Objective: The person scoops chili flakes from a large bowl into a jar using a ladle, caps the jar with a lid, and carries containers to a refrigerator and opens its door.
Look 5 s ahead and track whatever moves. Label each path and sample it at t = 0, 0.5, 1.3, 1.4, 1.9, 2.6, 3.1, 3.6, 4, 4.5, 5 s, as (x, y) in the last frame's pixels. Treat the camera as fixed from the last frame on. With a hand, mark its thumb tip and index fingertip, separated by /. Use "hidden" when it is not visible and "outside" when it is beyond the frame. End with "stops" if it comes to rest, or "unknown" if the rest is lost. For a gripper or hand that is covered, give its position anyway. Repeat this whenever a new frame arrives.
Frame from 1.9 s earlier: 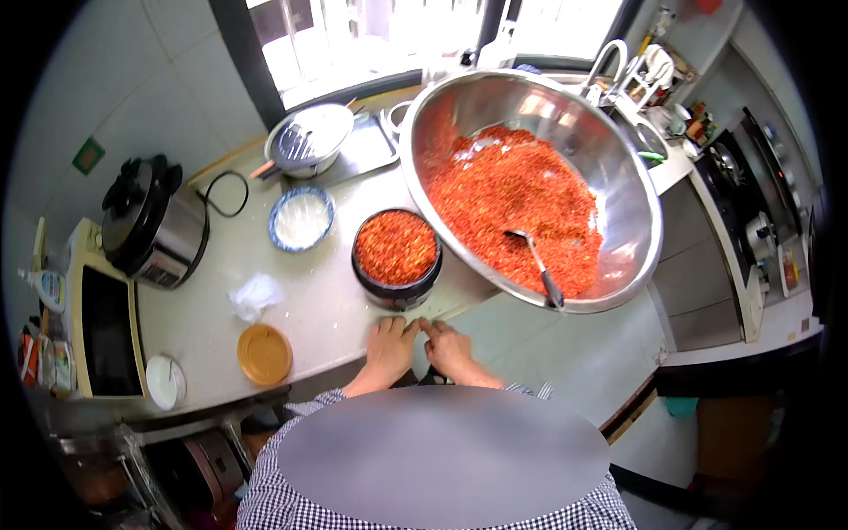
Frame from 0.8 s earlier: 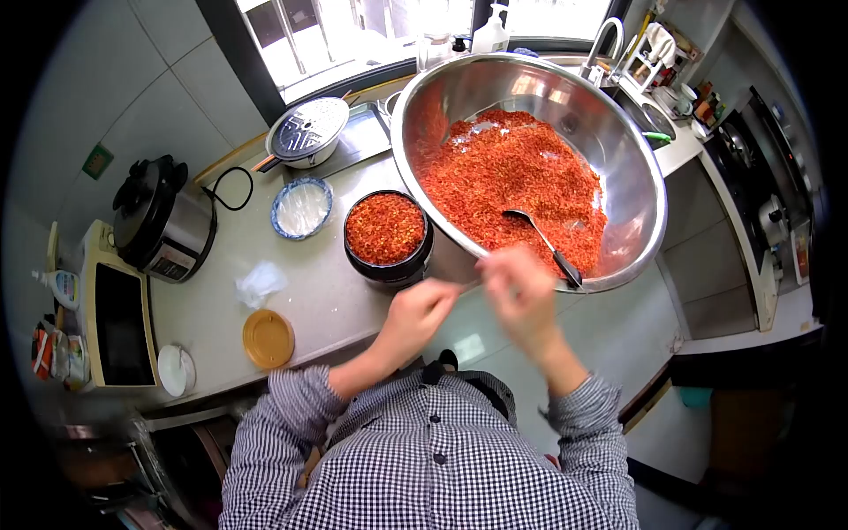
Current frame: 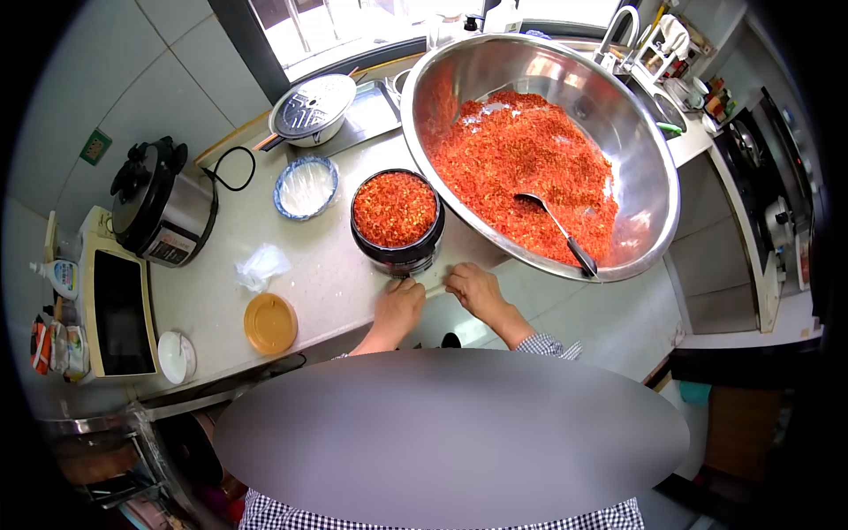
yellow round lid: (270, 323) (270, 323) (270, 323) (270, 323) (404, 257) (438, 208) (330, 251) (313, 246) (314, 249) (304, 256) (289, 250)
large dark jar of chili: (396, 224) (396, 224) (396, 224) (396, 224) (396, 224) (393, 234) (326, 268) (319, 263) (322, 263) (323, 263) (310, 268)
left hand: (420, 298)/(419, 298) (410, 298)/(408, 296) (346, 309)/(325, 290) (307, 330)/(287, 319) (392, 336)/(379, 333) (407, 255)/(360, 173) (356, 307)/(283, 248) (367, 284)/(289, 255) (352, 296)/(290, 237) (354, 291)/(283, 243) (342, 281)/(270, 266)
right hand: (454, 287)/(449, 283) (449, 282)/(453, 282) (491, 286)/(487, 266) (471, 295)/(466, 280) (391, 354)/(421, 201) (406, 251)/(440, 152) (343, 296)/(285, 239) (306, 282)/(294, 214) (336, 289)/(285, 236) (334, 292)/(294, 232) (303, 271)/(275, 221)

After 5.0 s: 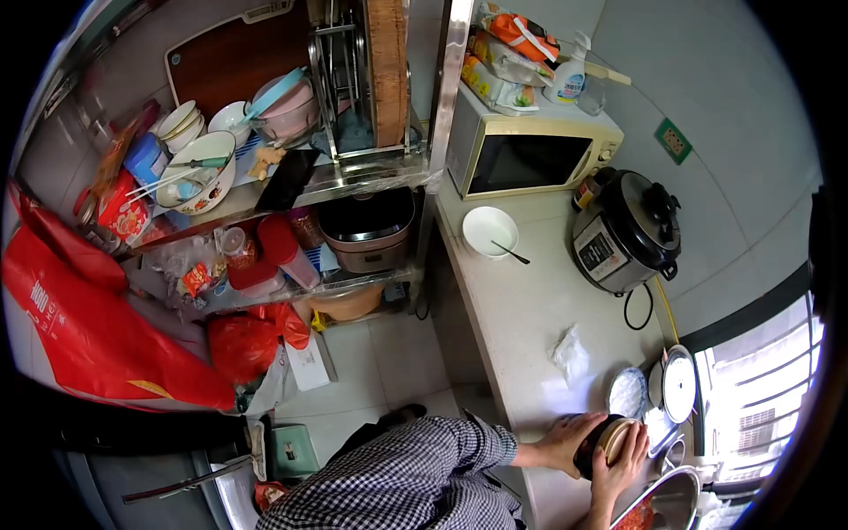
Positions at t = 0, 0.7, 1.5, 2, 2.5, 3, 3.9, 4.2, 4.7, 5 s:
yellow round lid: (619, 441) (612, 445) (611, 425) (599, 422) (585, 351) (580, 317) stops
large dark jar of chili: (596, 448) (593, 448) (578, 429) (560, 424) (548, 363) (542, 334) stops
tall plastic container with red oval lid: (288, 250) (288, 250) (288, 250) (285, 255) (287, 251) (283, 270) (351, 349) (346, 341) (307, 353) (285, 425)
small glass jar of chili: (238, 248) (238, 248) (238, 248) (238, 248) (238, 248) (238, 248) (238, 248) (237, 285) (239, 359) (280, 504)
left hand: (580, 470)/(603, 413) (570, 480)/(590, 423) (473, 433)/(472, 410) (299, 279)/(270, 274) (295, 236)/(260, 235) (276, 266)/(249, 250) (265, 267)/(251, 250) (257, 248)/(252, 242) (233, 356)/(218, 354) (259, 515)/(270, 504)
right hand: (601, 450)/(639, 427) (590, 455)/(629, 426) (594, 437)/(629, 411) (574, 424)/(615, 397) (557, 349)/(595, 324) (549, 305)/(579, 277) (365, 362)/(364, 335) (353, 356)/(362, 336) (318, 359)/(318, 330) (296, 422)/(284, 396)

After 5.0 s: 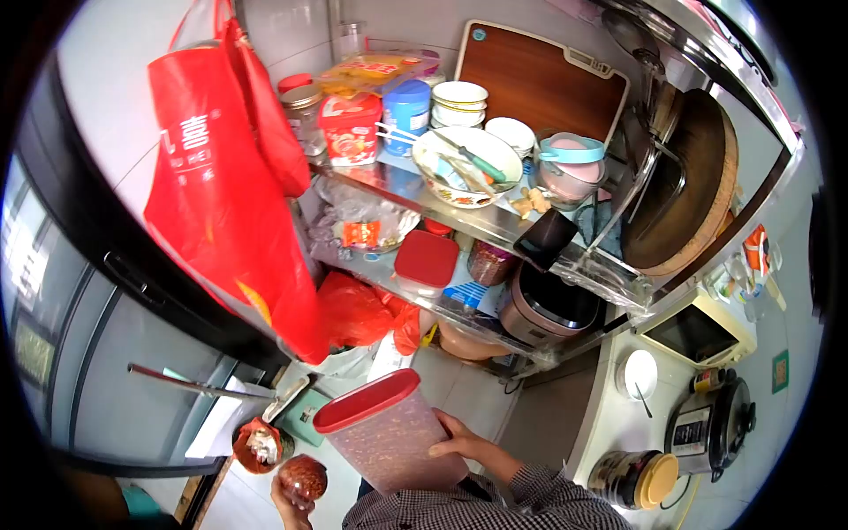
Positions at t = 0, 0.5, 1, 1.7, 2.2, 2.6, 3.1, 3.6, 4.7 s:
tall plastic container with red oval lid: (390, 435) outside hidden hidden hidden hidden hidden hidden hidden
small glass jar of chili: (302, 480) (269, 509) outside hidden hidden hidden hidden hidden (27, 342)
left hand: (274, 478)/(290, 472) (256, 521)/(274, 513) outside unknown
right hand: (428, 451)/(416, 415) outside/(260, 496) outside unknown

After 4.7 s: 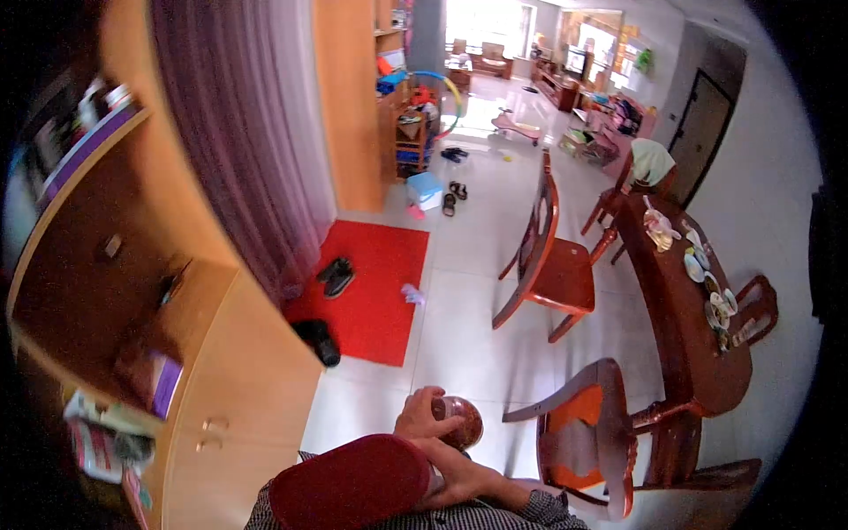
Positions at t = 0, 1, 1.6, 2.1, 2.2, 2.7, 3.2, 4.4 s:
tall plastic container with red oval lid: (358, 488) (463, 151) (485, 104) (490, 89) (490, 89) (487, 76) (474, 67) (483, 65)
small glass jar of chili: (456, 423) (502, 145) (512, 106) (511, 88) (509, 87) (500, 75) (478, 64) (476, 62)
steel refrigerator door: hidden (441, 58) (441, 58) (441, 58) (441, 58) (441, 58) (441, 58) (463, 39)
left hand: (459, 421)/(437, 392) (505, 144)/(496, 138) (514, 105)/(508, 104) (513, 87)/(509, 86) (511, 86)/(507, 85) (501, 74)/(497, 73) (479, 64)/(474, 64) (477, 61)/(470, 62)
right hand: (418, 506)/(397, 441) (527, 100)/(528, 95) (530, 94)/(530, 95) (527, 88)/(528, 90) (530, 89)/(531, 91) (502, 62)/(501, 61) (467, 53)/(465, 52) (481, 57)/(479, 56)

